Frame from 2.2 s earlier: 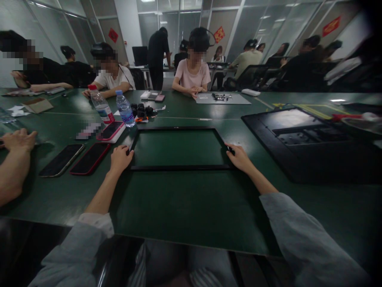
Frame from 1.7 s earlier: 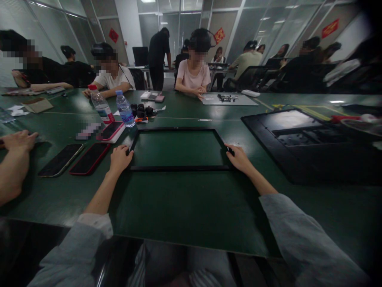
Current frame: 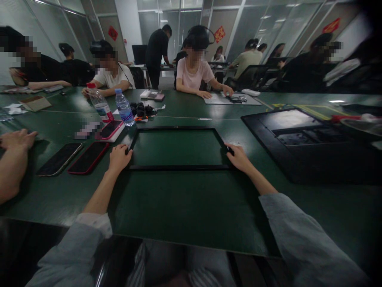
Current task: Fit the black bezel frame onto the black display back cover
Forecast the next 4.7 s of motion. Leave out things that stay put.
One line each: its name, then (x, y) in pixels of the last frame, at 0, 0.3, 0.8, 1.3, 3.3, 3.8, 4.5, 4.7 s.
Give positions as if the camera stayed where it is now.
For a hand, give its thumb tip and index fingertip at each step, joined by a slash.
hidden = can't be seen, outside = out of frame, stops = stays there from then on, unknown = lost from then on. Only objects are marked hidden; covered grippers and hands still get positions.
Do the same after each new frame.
black rectangular bezel frame: (177, 147) (177, 147) (177, 147) (178, 147) (187, 101) (183, 103) (185, 128) (187, 129)
black display back cover: (304, 139) (304, 139) (304, 139) (304, 139) (267, 135) (184, 137) stops
left hand: (131, 150)/(130, 146) (131, 150)/(130, 146) (130, 150)/(130, 146) (130, 150)/(130, 147) (137, 150)/(135, 148) (138, 150)/(133, 148) (143, 155)/(138, 149) (147, 151)/(142, 147)
right hand: (228, 152)/(223, 144) (228, 152)/(222, 144) (227, 151)/(224, 143) (226, 152)/(223, 143) (270, 162)/(301, 156) (229, 149)/(229, 139) (234, 142)/(234, 139) (235, 144)/(233, 140)

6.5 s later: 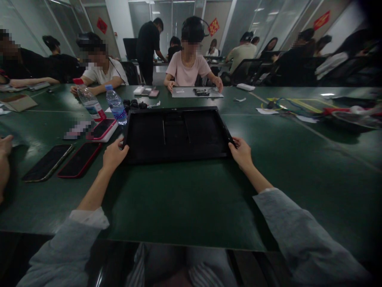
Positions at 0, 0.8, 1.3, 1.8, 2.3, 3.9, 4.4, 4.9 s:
black rectangular bezel frame: (177, 133) (175, 134) (175, 133) (175, 134) (175, 134) hidden (301, 130) (267, 101)
black display back cover: (177, 135) (175, 135) (175, 135) (175, 135) (175, 136) (300, 134) stops

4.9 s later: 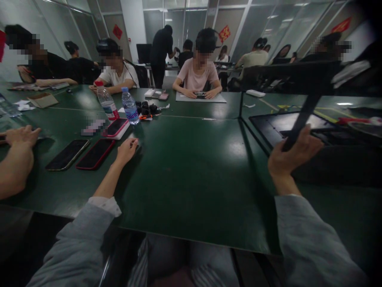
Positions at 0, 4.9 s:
black rectangular bezel frame: (278, 108) (183, 144)
right hand: (282, 141)/(310, 126) (242, 150)/(242, 141)

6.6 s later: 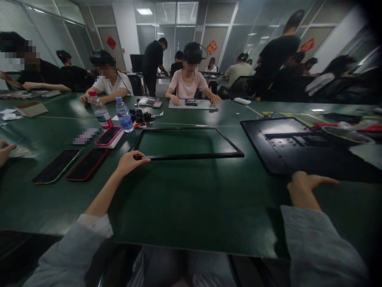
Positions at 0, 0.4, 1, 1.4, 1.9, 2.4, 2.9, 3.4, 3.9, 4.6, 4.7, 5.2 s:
black rectangular bezel frame: (185, 142) (187, 110) (186, 116) (184, 128) (183, 135) (182, 136) (183, 137) (179, 139) (175, 142) stops
black display back cover: hidden (266, 140) (183, 136) (183, 136) (183, 136) (183, 136) (183, 138) (180, 140) (176, 142) stops
left hand: (149, 160)/(144, 158) (147, 150)/(143, 150) (144, 151)/(139, 149) (156, 155)/(151, 152) (158, 162)/(157, 157) (156, 161)/(155, 156) (152, 155)/(148, 147) (136, 149)/(131, 143) (131, 148)/(127, 145) (153, 153)/(149, 143) (153, 154)/(150, 144) (152, 154)/(151, 146)

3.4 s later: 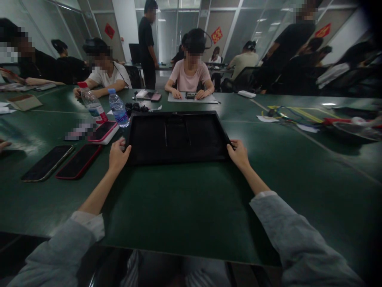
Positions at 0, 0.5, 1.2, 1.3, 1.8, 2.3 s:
left hand: (129, 146)/(124, 139) (124, 145)/(121, 142) (147, 151)/(143, 140) (148, 152)/(145, 141) (147, 152)/(146, 143) (129, 146)/(120, 136)
right hand: (226, 144)/(228, 141) (221, 145)/(222, 139) (195, 155)/(198, 138) (195, 155)/(197, 139) (197, 154)/(195, 142) (221, 147)/(225, 140)

